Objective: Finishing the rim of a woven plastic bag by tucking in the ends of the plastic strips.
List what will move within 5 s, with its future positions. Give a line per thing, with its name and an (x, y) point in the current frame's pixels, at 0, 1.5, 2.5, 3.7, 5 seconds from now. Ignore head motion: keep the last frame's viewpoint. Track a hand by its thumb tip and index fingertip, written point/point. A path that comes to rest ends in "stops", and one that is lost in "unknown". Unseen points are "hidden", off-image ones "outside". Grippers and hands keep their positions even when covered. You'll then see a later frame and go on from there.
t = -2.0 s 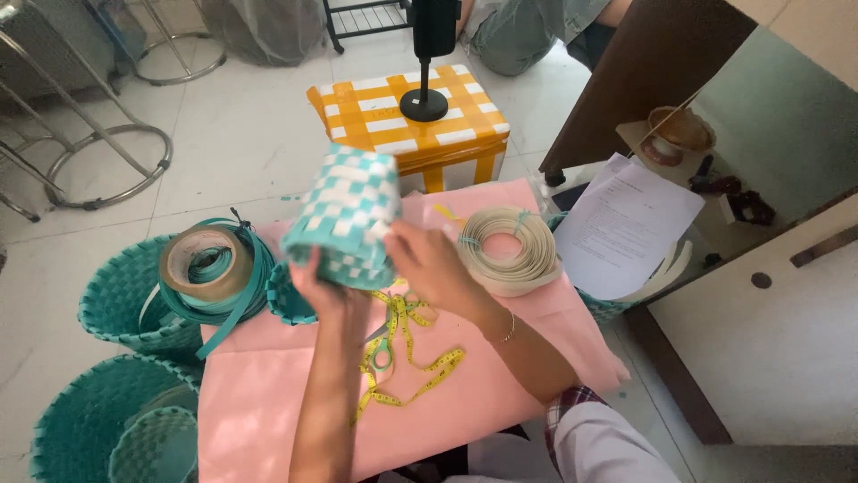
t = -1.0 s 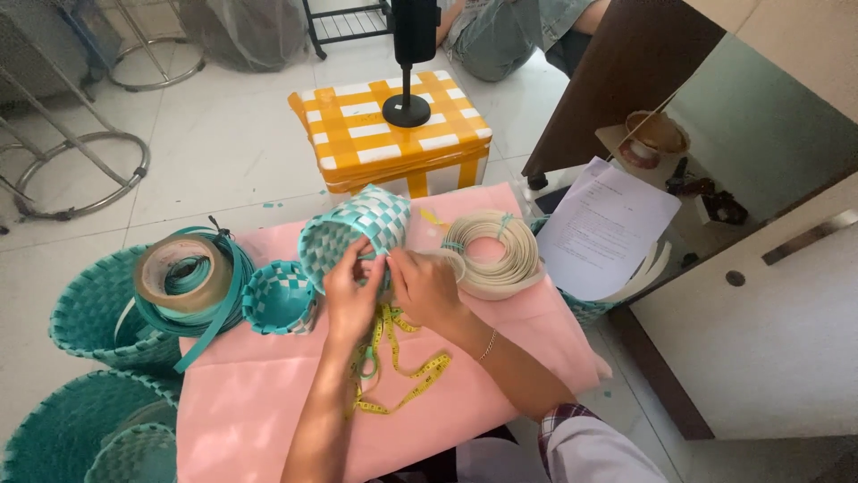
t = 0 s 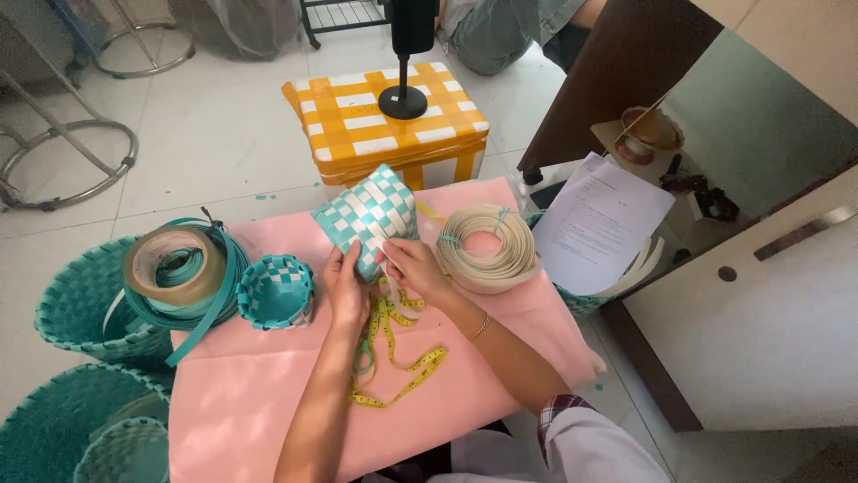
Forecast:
teal and white checkered woven bag: (366, 219) (362, 223) (364, 220) (399, 227) (395, 238)
left hand: (355, 238)/(355, 235) (372, 253)/(369, 265) (357, 253)/(361, 250) (397, 258)/(393, 271) (390, 251)/(389, 279)
right hand: (384, 243)/(377, 259) (383, 254)/(385, 279) (384, 253)/(384, 274) (415, 226)/(415, 231) (432, 274)/(426, 274)

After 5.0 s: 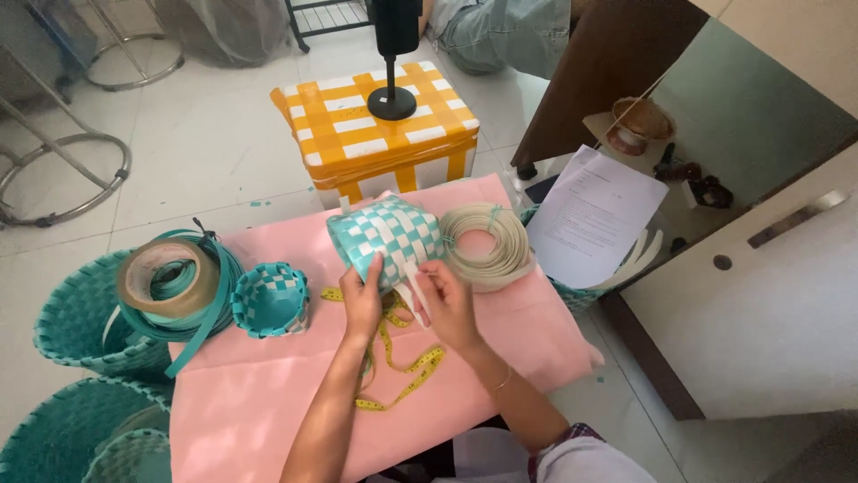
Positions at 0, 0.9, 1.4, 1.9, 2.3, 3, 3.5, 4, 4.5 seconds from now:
left hand: (380, 253)/(381, 281) (386, 259)/(391, 283) (386, 263)/(391, 284) (388, 265)/(393, 286) (373, 258)/(379, 281) (391, 268)/(387, 291) (382, 270)/(373, 293) (368, 273)/(368, 299) (354, 264)/(369, 270)
right hand: (423, 275)/(416, 275) (403, 278)/(402, 286) (404, 280)/(403, 286) (405, 276)/(403, 283) (395, 287)/(392, 305) (395, 281)/(400, 297) (380, 264)/(382, 257) (386, 208)/(390, 212) (389, 233)/(382, 232)

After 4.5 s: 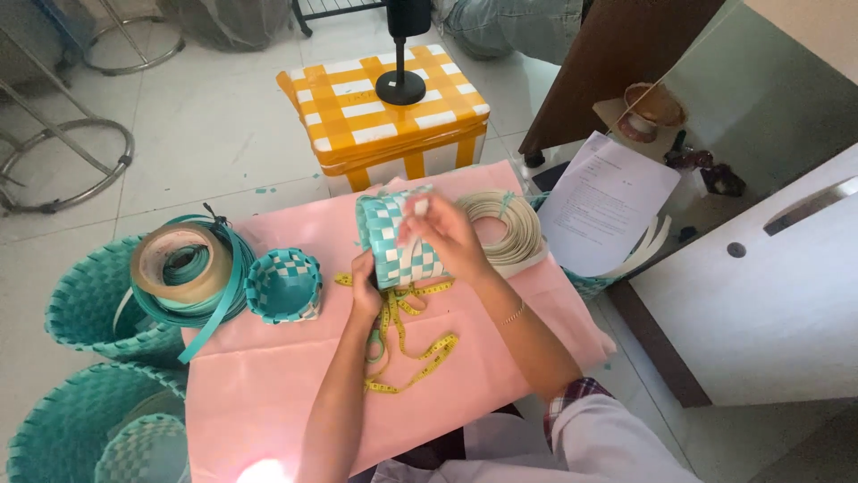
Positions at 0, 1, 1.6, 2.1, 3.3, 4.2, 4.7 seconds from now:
left hand: (370, 249)/(384, 255) (389, 258)/(392, 261) (393, 261)/(388, 274) (391, 261)/(384, 277) (399, 269)/(389, 281) stops
right hand: (410, 216)/(402, 215) (414, 293)/(405, 313) (418, 277)/(404, 294) (414, 273)/(401, 290) (427, 286)/(420, 293) (428, 296)/(425, 302) (425, 275)/(432, 281)

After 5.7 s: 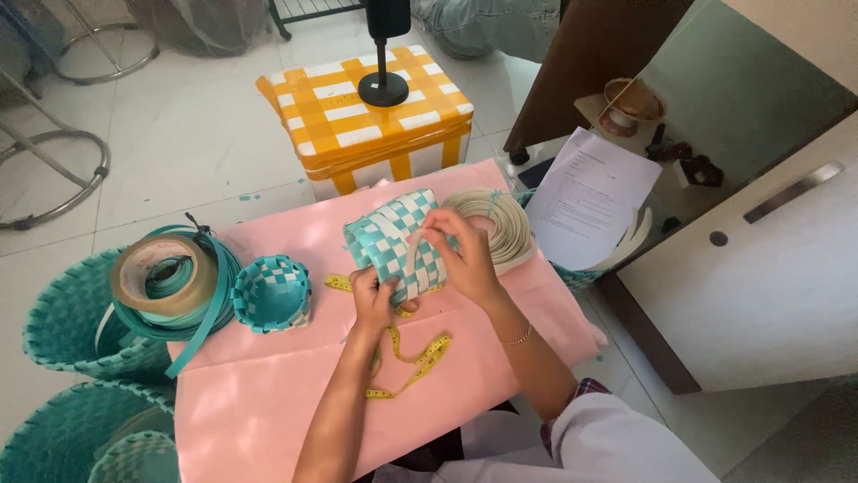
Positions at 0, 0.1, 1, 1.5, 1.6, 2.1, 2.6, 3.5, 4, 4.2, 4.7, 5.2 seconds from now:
teal and white checkered woven bag: (397, 246) (397, 246) (413, 255) (409, 255) (408, 254) (406, 253) stops
right hand: (420, 228)/(418, 227) (423, 231)/(419, 222) (433, 274)/(431, 292) (426, 280)/(423, 299) (424, 282)/(423, 302) (425, 284)/(422, 305) (423, 282)/(421, 302) (427, 279)/(423, 296) (425, 286)/(422, 298) (427, 288)/(420, 299) stops

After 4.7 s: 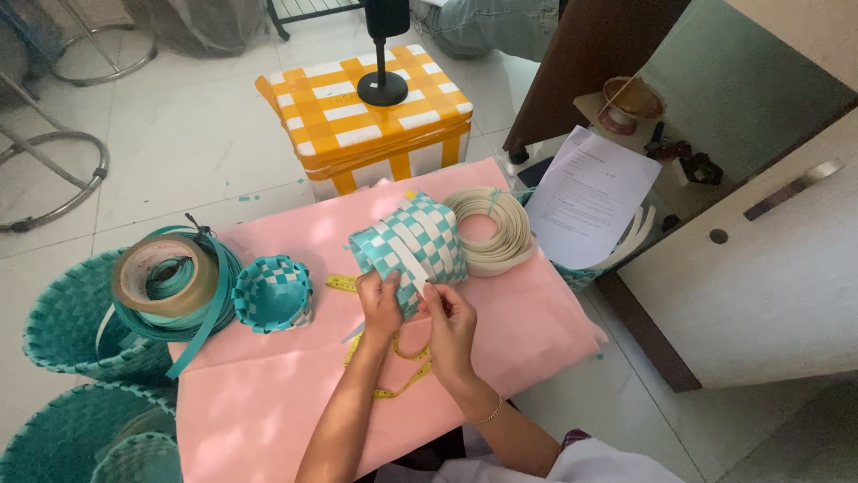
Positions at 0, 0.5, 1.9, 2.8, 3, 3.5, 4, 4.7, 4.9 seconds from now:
right hand: (429, 285)/(419, 294) (433, 287)/(422, 295) (423, 284)/(416, 296) (422, 282)/(413, 293) (419, 285)/(416, 290) (415, 284)/(407, 291) (415, 281)/(407, 288) (412, 283)/(405, 290) (414, 288)/(406, 295)

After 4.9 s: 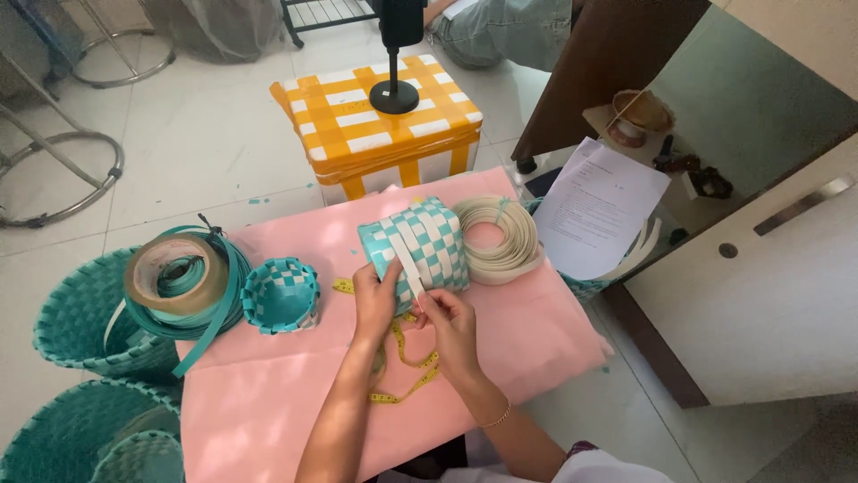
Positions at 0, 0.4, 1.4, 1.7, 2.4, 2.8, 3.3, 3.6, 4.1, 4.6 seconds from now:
left hand: (398, 259)/(390, 286) (401, 260)/(392, 282) (396, 257)/(399, 260) (399, 256)/(402, 261) (397, 260)/(394, 279) (395, 265)/(394, 286) (398, 266)/(396, 294) (395, 266)/(395, 295) (405, 266)/(398, 285) (402, 268)/(400, 270)
right hand: (422, 294)/(414, 301) (423, 297)/(415, 307) (429, 285)/(424, 293) (445, 293)/(432, 302) (427, 294)/(419, 305) (427, 296)/(421, 309) (431, 294)/(423, 306) (428, 291)/(421, 305) (429, 283)/(421, 294) (428, 286)/(425, 298)

